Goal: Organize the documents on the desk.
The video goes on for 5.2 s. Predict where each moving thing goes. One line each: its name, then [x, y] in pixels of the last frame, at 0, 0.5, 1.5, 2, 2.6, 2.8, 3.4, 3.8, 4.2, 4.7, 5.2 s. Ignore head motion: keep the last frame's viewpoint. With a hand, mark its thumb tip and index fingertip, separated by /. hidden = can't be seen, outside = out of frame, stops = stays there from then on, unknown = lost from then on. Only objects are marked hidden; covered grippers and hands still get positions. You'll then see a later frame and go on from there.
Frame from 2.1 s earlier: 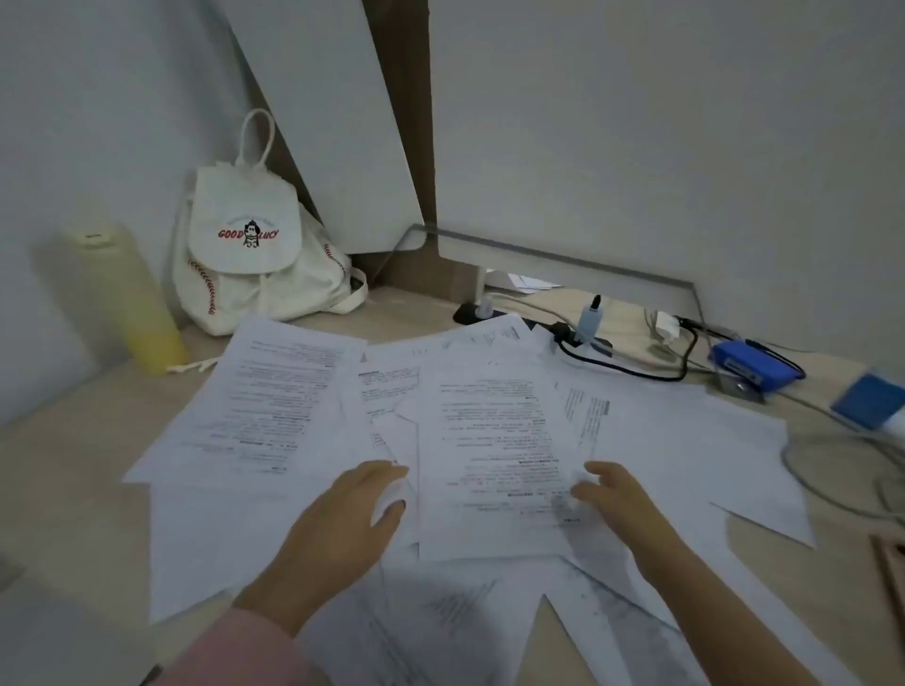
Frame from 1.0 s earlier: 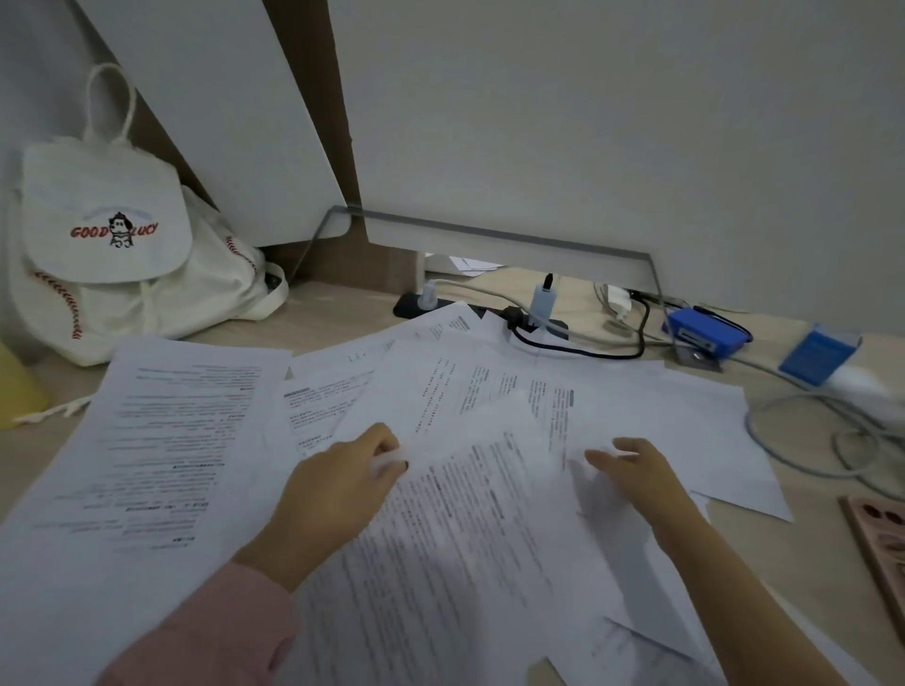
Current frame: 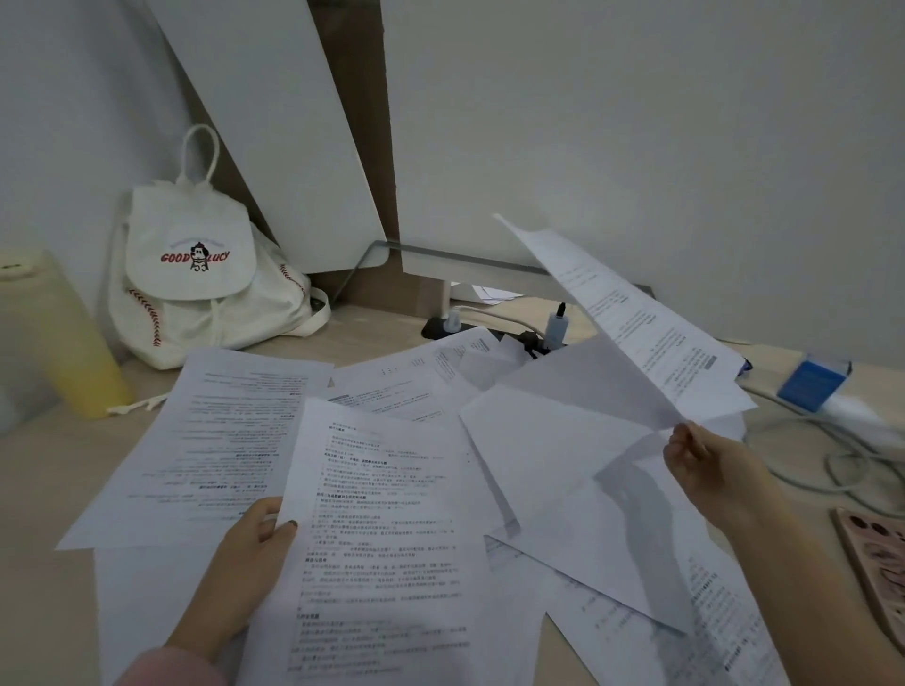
printed sheet with dense text: [382, 545] [296, 598] [256, 462] [257, 473] [259, 466] [269, 454] [296, 460] [246, 455] [173, 476] [203, 475] [235, 485]
printed sheet with text boxes: [636, 332] [450, 524] [350, 547] [354, 554] [303, 581] [305, 583] [302, 481] [291, 519] [282, 550] [308, 559] [270, 604]
printed sheet with text boxes: [566, 417] [566, 417] [566, 417] [495, 387] [433, 517] [485, 548] [390, 614] [330, 563] [413, 460] [495, 343] [405, 523]
left hand: [296, 519]/[306, 507] [281, 531]/[297, 514] [278, 520]/[285, 496] [283, 532]/[286, 511] [281, 531]/[293, 503] [269, 541]/[286, 508] [310, 529]/[329, 533] [262, 542]/[276, 525] [222, 550]/[234, 528] [247, 551]/[258, 529] [275, 523]/[296, 519]
right hand: [682, 425]/[682, 420] [594, 488]/[591, 499] [519, 502]/[525, 450] [568, 410]/[551, 408] [542, 487]/[525, 491] [556, 465]/[541, 476] [421, 455]/[386, 458] [410, 421]/[413, 396] [459, 457]/[499, 435] [581, 343]/[574, 332] [490, 500]/[483, 501]

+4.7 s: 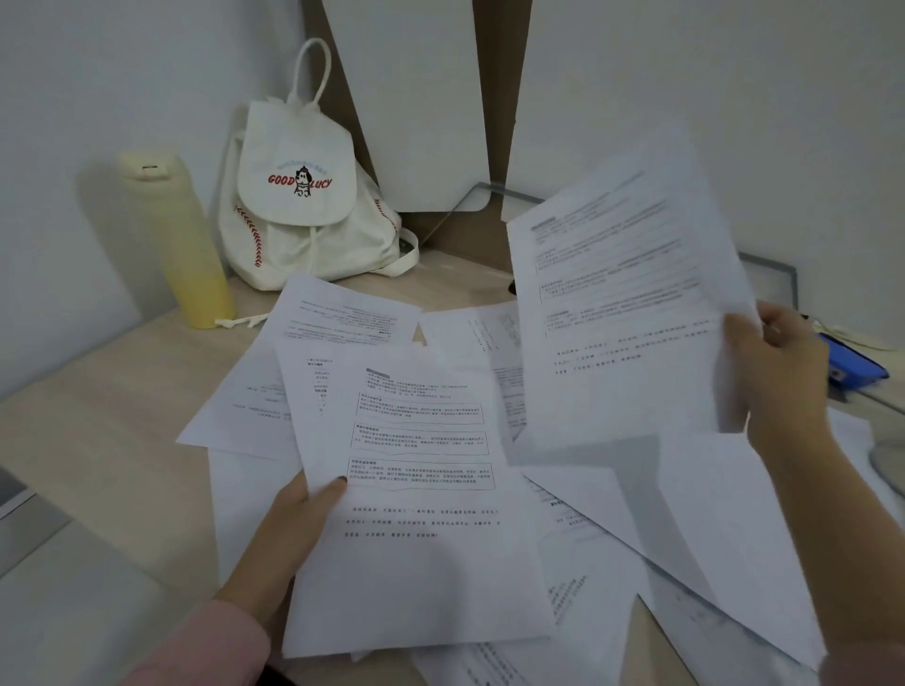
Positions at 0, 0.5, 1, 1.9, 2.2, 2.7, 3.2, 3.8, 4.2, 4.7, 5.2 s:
printed sheet with dense text: [307, 396] [338, 411] [339, 407] [339, 397] [346, 397] [347, 402] [350, 406] [396, 290] hidden hidden hidden
printed sheet with text boxes: [420, 495] [378, 527] hidden hidden hidden hidden hidden hidden hidden hidden hidden
printed sheet with text boxes: [629, 304] [503, 476] [475, 505] [466, 504] [411, 507] [410, 470] hidden hidden hidden hidden hidden
printed sheet with dense text: [735, 530] [735, 530] [735, 530] [628, 425] [567, 496] [514, 525] [452, 473] [519, 399] [550, 346] [543, 354] [543, 345]
left hand: [346, 475]/[353, 455] [375, 454]/[389, 453] [391, 495]/[391, 465] [392, 494]/[394, 465] [395, 495]/[399, 473] [373, 463]/[393, 469] [402, 513]/[408, 465] [424, 429]/[441, 393] [483, 365]/[485, 314] [506, 401]/[502, 355] [492, 393]/[495, 350]
right hand: [731, 318]/[721, 304] [589, 470]/[585, 470] [604, 504]/[631, 449] [676, 405]/[649, 386] [642, 445]/[619, 436] [523, 417]/[480, 409] [410, 446]/[395, 394] [594, 419]/[585, 390] [683, 391]/[677, 346] [670, 418]/[656, 386] [651, 420]/[639, 392]

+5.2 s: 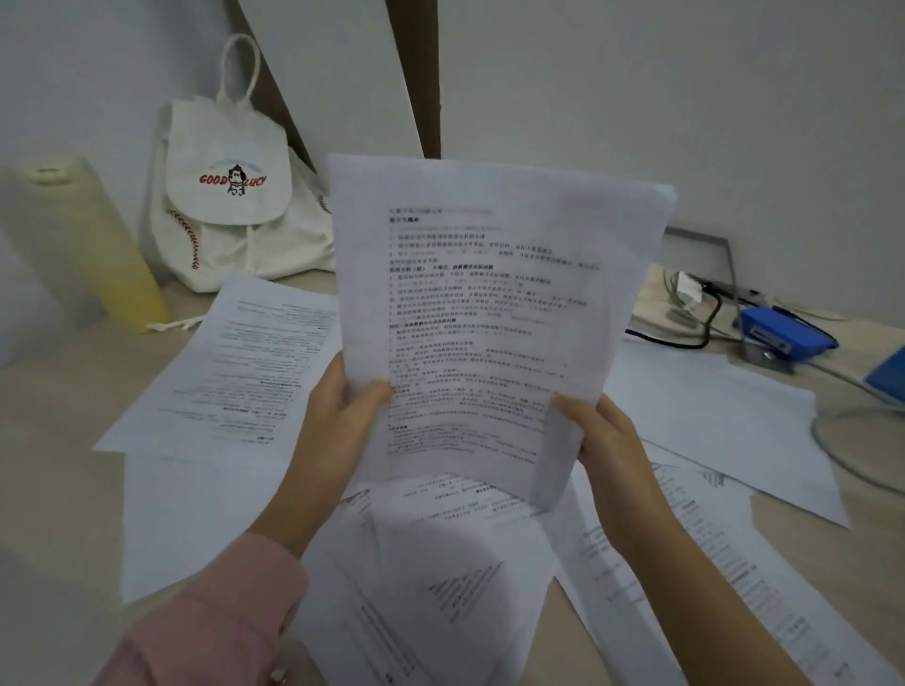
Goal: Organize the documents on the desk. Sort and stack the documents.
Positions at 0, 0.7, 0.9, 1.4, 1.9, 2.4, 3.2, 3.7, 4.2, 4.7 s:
printed sheet with dense text: [481, 332] [677, 580] [719, 635] [702, 534] stops
printed sheet with dense text: [240, 375] [240, 375] [240, 375] [240, 375] [240, 375] [237, 369] [328, 454] [214, 436] [194, 407] hidden
printed sheet with text boxes: [198, 509] [198, 509] [198, 509] [198, 509] [198, 509] [313, 485] [397, 294] [357, 439] [330, 460] [304, 435]
left hand: [388, 381]/[391, 337] [587, 522]/[620, 493] [616, 585]/[650, 549] [385, 455]/[400, 427] [186, 418]/[115, 392] [144, 412]/[131, 410] [210, 471]/[218, 461] [231, 482]/[238, 452] [217, 474]/[231, 445] [177, 396]/[193, 379]
right hand: [553, 400]/[540, 373] [808, 624]/[808, 605] outside/[856, 656] [550, 485]/[543, 450] [380, 430]/[428, 386] [409, 406]/[413, 405] [463, 418]/[424, 378] [455, 512]/[403, 476] [384, 503]/[354, 471] [321, 378]/[336, 299]

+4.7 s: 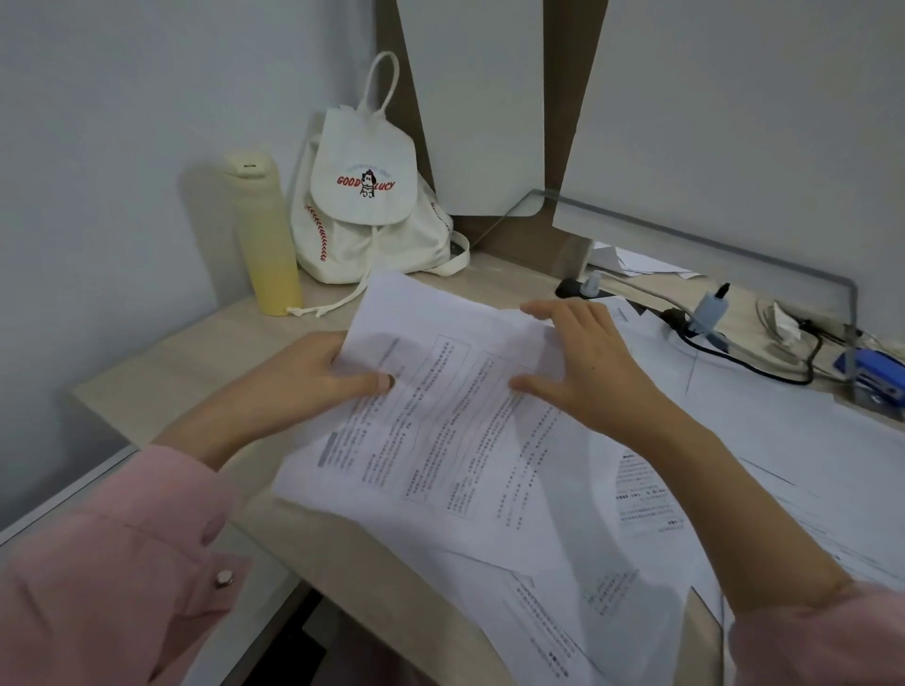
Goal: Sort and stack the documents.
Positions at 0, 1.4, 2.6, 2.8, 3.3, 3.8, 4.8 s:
printed sheet with text boxes: [452, 424] [373, 484] [356, 514] [354, 516] hidden hidden hidden
printed sheet with dense text: [643, 488] [585, 447] [486, 461] [484, 455] [390, 492] [381, 483] [371, 484]
printed sheet with dense text: hidden hidden [645, 524] [645, 524] [645, 524] [571, 486] [530, 375]
left hand: [401, 375]/[415, 362] [299, 447]/[301, 433] [299, 457]/[312, 455] [296, 461]/[310, 457] [318, 451]/[317, 455] [306, 454]/[306, 446] [298, 452]/[303, 436]
right hand: [506, 374]/[519, 303] [495, 454]/[509, 416] [555, 481]/[548, 494] [566, 481]/[555, 461] [483, 444]/[455, 429] [588, 460]/[623, 438] [616, 374]/[605, 376]

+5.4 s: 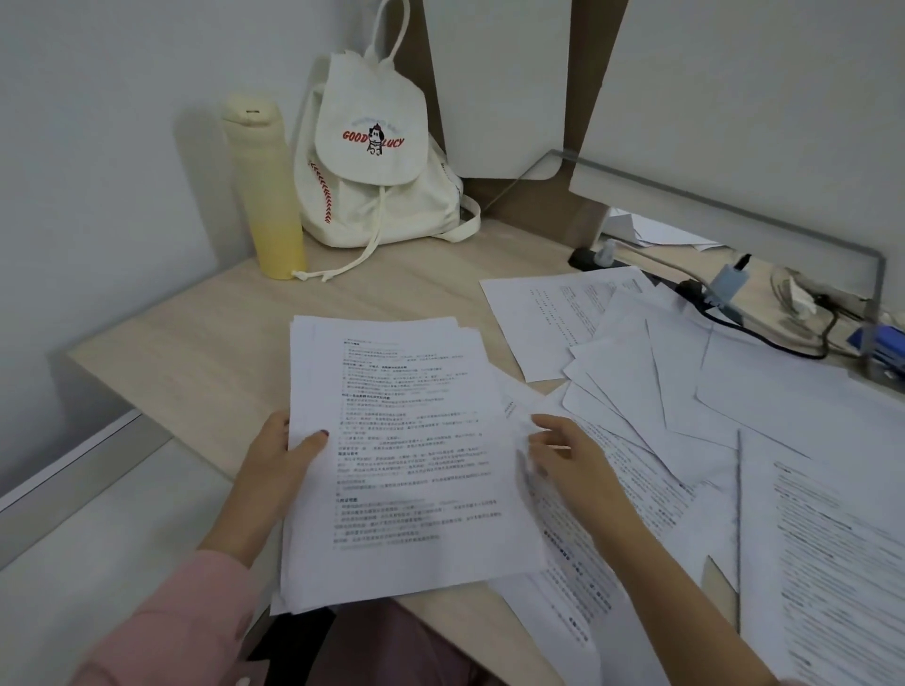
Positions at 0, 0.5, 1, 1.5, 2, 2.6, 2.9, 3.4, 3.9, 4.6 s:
printed sheet with dense text: [413, 455] [381, 474] [341, 484] [339, 471] [316, 566] hidden hidden hidden hidden hidden
printed sheet with dense text: [594, 530] [594, 530] [594, 515] [572, 438] [362, 433] [366, 484] [357, 484] [280, 485] [313, 492] hidden
printed sheet with text boxes: hidden [491, 415] [491, 415] [491, 415] [491, 415] [574, 506] [564, 512] [505, 388] [496, 365] [410, 447]
left hand: [326, 427]/[316, 406] [283, 442]/[281, 418] [237, 471]/[233, 439] [233, 462]/[229, 433] [319, 440]/[306, 411] [259, 429]/[273, 428] [259, 440]/[241, 401] [166, 457]/[173, 416] [222, 444]/[236, 411] [317, 411]/[327, 377]
right hand: [533, 442]/[526, 415] [562, 591]/[575, 487] [535, 585]/[527, 514] [587, 429]/[560, 419] [360, 378]/[338, 377] [518, 422]/[548, 391] [508, 426]/[540, 408] [561, 271]/[554, 272] [573, 244]/[556, 251] [480, 398]/[499, 381]

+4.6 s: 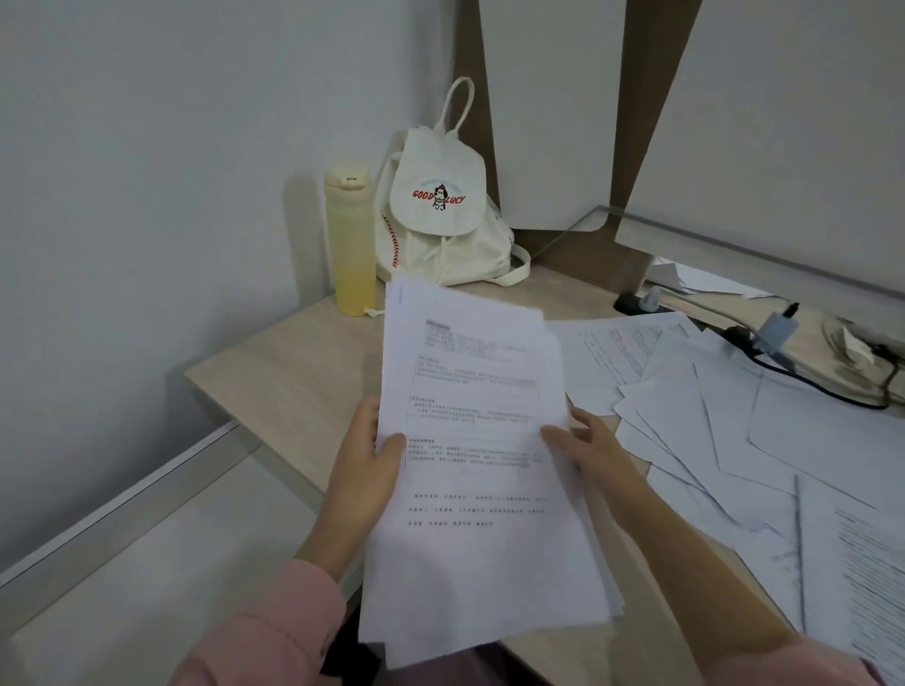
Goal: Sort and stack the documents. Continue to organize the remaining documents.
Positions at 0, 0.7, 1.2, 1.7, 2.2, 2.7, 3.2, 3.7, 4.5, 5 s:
printed sheet with text boxes: [478, 467] [581, 366] [704, 476] outside outside outside [533, 457] [434, 432] [431, 412] [431, 412]
left hand: [401, 429]/[414, 399] [495, 409]/[509, 370] [626, 460]/[631, 433] outside [865, 611]/[854, 603] [799, 531]/[776, 501] [499, 421]/[491, 382] [481, 472]/[464, 446] [639, 446]/[649, 431] [660, 410]/[631, 372]
right hand: [538, 427]/[554, 413] [663, 443]/[650, 401] [826, 525]/[806, 503] outside outside outside [597, 456]/[592, 419] [581, 440]/[576, 424] [799, 486]/[797, 469] [846, 485]/[823, 489]

